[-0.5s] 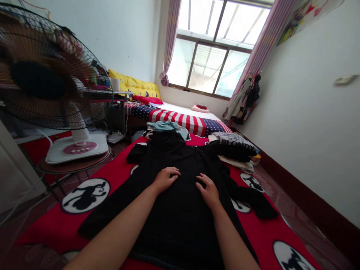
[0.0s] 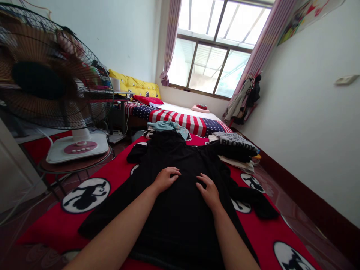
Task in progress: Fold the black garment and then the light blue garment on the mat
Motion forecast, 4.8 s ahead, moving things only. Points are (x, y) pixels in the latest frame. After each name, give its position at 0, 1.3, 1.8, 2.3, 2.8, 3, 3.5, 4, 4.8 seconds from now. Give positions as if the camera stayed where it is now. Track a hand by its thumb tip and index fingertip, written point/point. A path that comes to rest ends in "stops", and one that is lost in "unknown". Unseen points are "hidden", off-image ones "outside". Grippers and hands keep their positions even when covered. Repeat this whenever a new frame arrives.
black long-sleeved garment: (182, 195) (182, 195) (182, 195) (182, 195) (182, 195) (182, 195) (181, 186) (178, 185) (178, 192)
right hand: (198, 183)/(196, 177) (198, 183)/(196, 177) (198, 183)/(197, 177) (198, 183)/(197, 177) (197, 176)/(196, 172) (202, 166)/(201, 164) (202, 155)/(203, 152) (189, 155)/(187, 149) (183, 160)/(187, 154)

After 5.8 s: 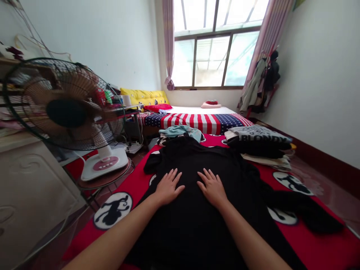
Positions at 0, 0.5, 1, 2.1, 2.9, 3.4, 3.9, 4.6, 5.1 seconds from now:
black long-sleeved garment: (194, 199) (192, 196) (195, 201) (199, 203) (198, 201) (208, 203) (210, 197) (212, 190) (213, 189)
left hand: (184, 186)/(182, 173) (151, 167)/(144, 160) (136, 145)/(137, 141) (167, 178)/(166, 167) (145, 211)/(142, 208) (165, 204)/(167, 194) (197, 214)/(203, 214) (183, 177)/(186, 165) (190, 182)/(194, 172)
right hand: (199, 181)/(198, 172) (200, 180)/(199, 173) (201, 181)/(199, 174) (218, 180)/(217, 183) (214, 181)/(210, 178) (229, 132)/(228, 135) unknown

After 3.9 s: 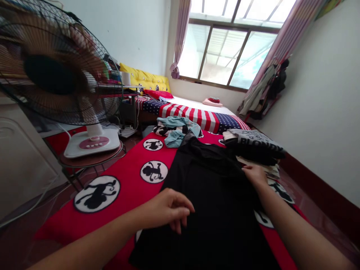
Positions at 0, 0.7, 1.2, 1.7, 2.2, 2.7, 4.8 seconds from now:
black long-sleeved garment: (199, 191) (200, 182) (200, 180) (196, 188) (201, 207) (208, 206) (219, 173)
left hand: (189, 209)/(194, 210) (177, 169)/(181, 157) (183, 175)/(188, 166) (187, 174)/(188, 163) (186, 178)/(190, 171) (185, 177)/(189, 173) unknown

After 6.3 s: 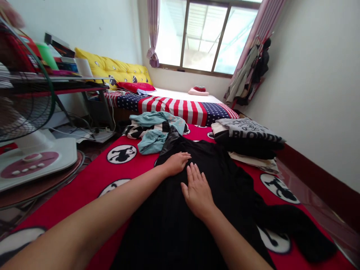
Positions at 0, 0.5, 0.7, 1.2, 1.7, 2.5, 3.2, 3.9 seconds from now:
black long-sleeved garment: (198, 197) (198, 194) (198, 195) (198, 194) (197, 193) (195, 209) (194, 239) (199, 265)
left hand: (186, 160)/(193, 158) (177, 143)/(188, 143) (179, 143)/(185, 145) (183, 140)/(183, 141) (185, 162)/(188, 157) (186, 169)/(187, 158) (148, 252)/(156, 206) outside

